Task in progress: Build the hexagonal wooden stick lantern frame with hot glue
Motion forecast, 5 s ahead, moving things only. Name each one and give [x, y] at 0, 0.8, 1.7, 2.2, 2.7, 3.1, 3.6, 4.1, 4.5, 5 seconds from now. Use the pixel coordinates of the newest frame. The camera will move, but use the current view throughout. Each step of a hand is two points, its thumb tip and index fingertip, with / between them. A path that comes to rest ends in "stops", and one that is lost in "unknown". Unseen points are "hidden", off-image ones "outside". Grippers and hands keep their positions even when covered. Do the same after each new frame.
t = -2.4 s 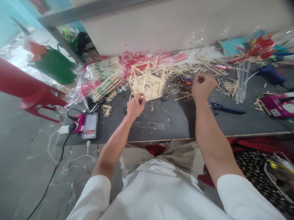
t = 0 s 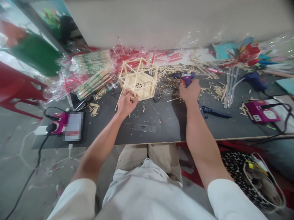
blue hot glue gun with orange trigger: [186, 78] [185, 71] [177, 73] [177, 73] [179, 73] [178, 73] [177, 74] [183, 77] [176, 86] [176, 86]
right hand: [181, 84]/[188, 81] [179, 80]/[182, 78] [175, 83]/[177, 79] [176, 83]/[178, 78] [179, 82]/[180, 75] [180, 83]/[181, 75] [181, 82]/[180, 74] [180, 86]/[185, 84] [175, 89]/[174, 90] [171, 85]/[172, 91]

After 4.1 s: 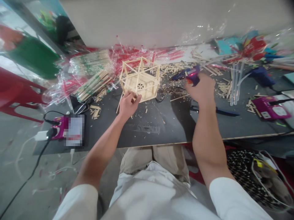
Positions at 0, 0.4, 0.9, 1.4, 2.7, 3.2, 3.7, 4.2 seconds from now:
blue hot glue gun with orange trigger: [189, 74] [191, 85] stops
short wooden stick piece: [147, 111] [147, 111] [147, 111] [147, 111] [146, 110] [155, 85] [151, 88] [152, 86]
right hand: [183, 84]/[189, 82] [179, 87]/[178, 88] [175, 83]/[176, 89] [172, 87]/[170, 89] [147, 113]/[146, 114] [155, 84]/[157, 86] [151, 87]/[151, 90] [154, 87]/[151, 87]

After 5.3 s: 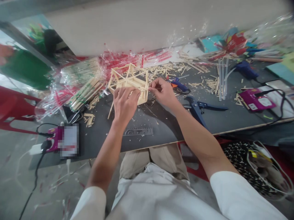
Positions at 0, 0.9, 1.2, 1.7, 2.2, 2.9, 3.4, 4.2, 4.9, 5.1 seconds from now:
hexagonal wooden stick lantern frame: [130, 84] [129, 84] [129, 84] [129, 85] [128, 90] stops
left hand: [141, 94]/[140, 94] [141, 93]/[143, 93] [142, 93]/[143, 93] [138, 95]/[139, 91] [107, 94]/[111, 94] [121, 98]/[126, 103] [121, 98]/[128, 102] [123, 99]/[129, 102] stops
right hand: [146, 89]/[154, 90] [147, 91]/[151, 91] [146, 90]/[151, 91] [151, 86]/[154, 88] [152, 86]/[154, 86] [150, 87]/[155, 89] [148, 89]/[151, 94] [147, 93]/[149, 93] [150, 90]/[146, 91] [150, 92]/[148, 93]

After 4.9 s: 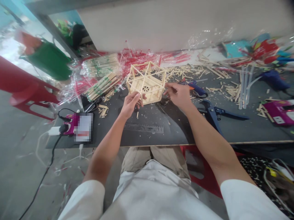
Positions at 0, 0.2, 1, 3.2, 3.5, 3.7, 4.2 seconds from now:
left hand: [141, 94]/[144, 98] [141, 94]/[143, 99] [136, 89]/[135, 93] unknown
right hand: [166, 88]/[162, 89] [166, 90]/[163, 91] [181, 75]/[179, 76] unknown

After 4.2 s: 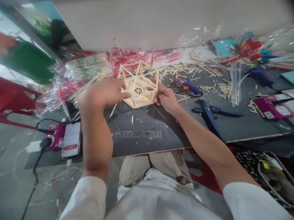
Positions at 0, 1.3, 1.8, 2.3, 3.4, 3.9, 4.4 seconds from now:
left hand: [130, 94]/[124, 91] [133, 95]/[122, 101] [134, 96]/[122, 100] [133, 95]/[125, 96] [144, 104]/[145, 92] [131, 83]/[129, 77] [127, 81]/[125, 80]
right hand: [153, 93]/[147, 92] [156, 94]/[155, 90] [163, 77]/[155, 91] [163, 80]/[153, 86] [153, 90]/[152, 89] [165, 83]/[164, 76] [201, 74]/[206, 57]

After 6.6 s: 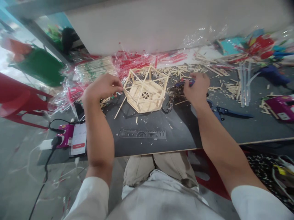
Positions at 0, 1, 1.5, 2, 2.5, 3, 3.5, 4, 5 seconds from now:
blue hot glue gun with orange trigger: [190, 83] [198, 90] stops
long wooden stick: [120, 108] [120, 108] [120, 108] [120, 108] [120, 108] [120, 108] [121, 109] [125, 103] [144, 75]
left hand: [122, 89]/[121, 92] [128, 87]/[128, 87] [132, 88]/[131, 87] [129, 81]/[128, 84] [144, 100]/[142, 98] [143, 96]/[142, 92] [128, 104]/[120, 104] unknown
right hand: [186, 80]/[188, 76] [168, 86]/[167, 76] [168, 84]/[167, 83] [168, 86]/[165, 89] [169, 87]/[165, 91] [166, 89]/[164, 86] [169, 86]/[168, 88] [170, 85]/[168, 87] [172, 91]/[168, 87]

